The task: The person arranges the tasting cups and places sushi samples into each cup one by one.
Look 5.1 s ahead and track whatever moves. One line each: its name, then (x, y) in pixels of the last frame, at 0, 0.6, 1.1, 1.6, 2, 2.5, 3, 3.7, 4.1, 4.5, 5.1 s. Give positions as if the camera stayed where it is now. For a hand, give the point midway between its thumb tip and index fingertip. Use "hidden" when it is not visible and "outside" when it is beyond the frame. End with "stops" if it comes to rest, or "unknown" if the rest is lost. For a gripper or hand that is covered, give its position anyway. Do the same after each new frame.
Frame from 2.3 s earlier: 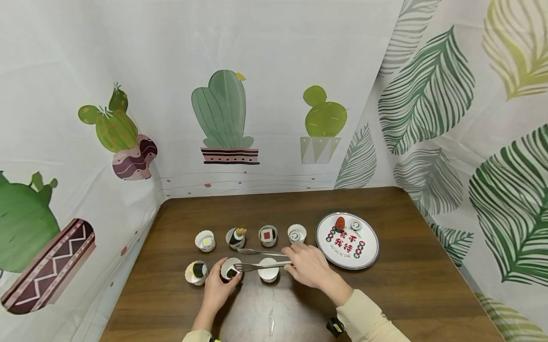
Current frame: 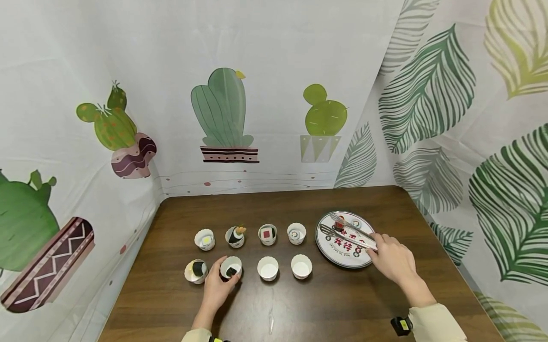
metal tongs: (352, 234) (370, 234) (372, 232) (373, 232) (373, 231) (373, 231) (373, 232) (374, 231) (374, 230) (374, 229) (370, 229)
right hand: (373, 243) (392, 245) (396, 243) (397, 240) (397, 241) (397, 243) (397, 243) (397, 241) (398, 240) (397, 238) (394, 238)

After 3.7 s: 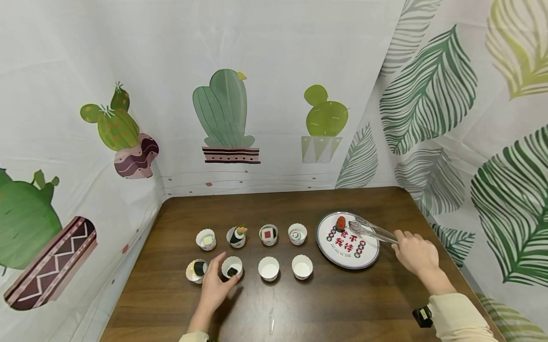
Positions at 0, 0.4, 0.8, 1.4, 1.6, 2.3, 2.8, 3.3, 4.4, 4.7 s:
metal tongs: (375, 232) (375, 231) (375, 230) (371, 229) (368, 230) (357, 229) (346, 232) (335, 235) (310, 247) (302, 253)
white swirl sushi roll: (356, 225) (356, 224) (354, 223) (350, 223) (348, 223) (337, 223) (325, 227) (313, 232) (287, 244) (279, 252)
left hand: (233, 266) (234, 262) (241, 259) (257, 261) (262, 263) (270, 267) stops
right hand: (399, 242) (399, 240) (399, 239) (395, 239) (392, 239) (381, 238) (369, 240) (359, 243) (335, 251) (326, 256)

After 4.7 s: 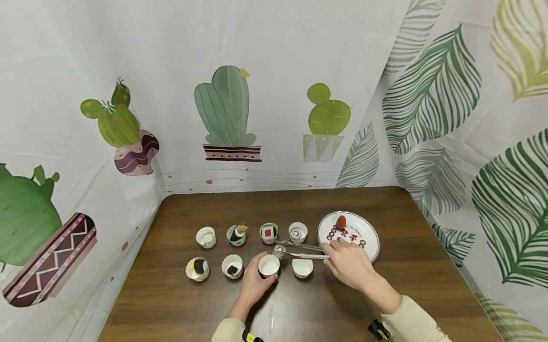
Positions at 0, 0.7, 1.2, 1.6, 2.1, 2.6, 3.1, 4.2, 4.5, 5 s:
metal tongs: (303, 252) (291, 259) (290, 259) (293, 257) (306, 250) (315, 243) (329, 236) (359, 231) stops
white swirl sushi roll: (280, 251) (269, 262) (269, 265) stops
right hand: (328, 255) (317, 261) (316, 261) (318, 260) (326, 254) (336, 248) (352, 243) (384, 241) stops

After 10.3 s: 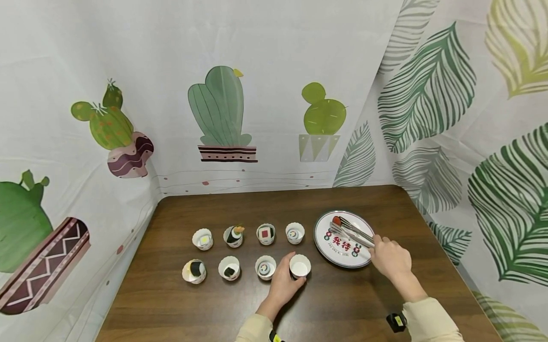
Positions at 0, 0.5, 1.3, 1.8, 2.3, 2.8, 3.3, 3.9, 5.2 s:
metal tongs: (354, 233) (352, 234) (347, 240) (339, 250) (333, 258) (330, 264) (329, 266) (332, 263) (347, 248)
red roe sushi: (337, 221) (334, 221) (326, 228) (316, 239) (308, 247) (303, 254) (301, 257) (300, 264) (300, 264)
right hand: (378, 248) (376, 247) (373, 253) (365, 262) (359, 270) (354, 276) (353, 278) (356, 274) (370, 264)

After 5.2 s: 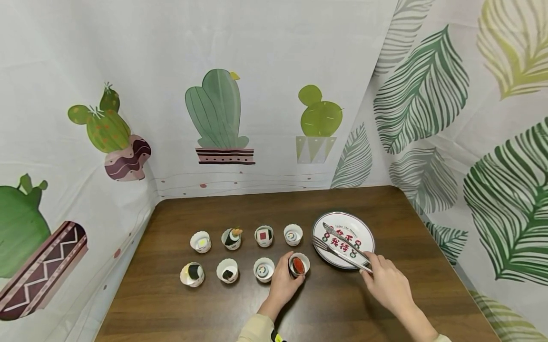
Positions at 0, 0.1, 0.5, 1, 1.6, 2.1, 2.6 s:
metal tongs: (345, 249) (346, 249) (354, 251) (358, 253) (359, 254) (361, 256) (363, 258)
left hand: (299, 265) (299, 265) (299, 265) (299, 265) (301, 261) (295, 254) (282, 255)
right hand: (367, 264) (369, 264) (377, 266) (381, 269) (382, 272) (384, 275) (386, 279)

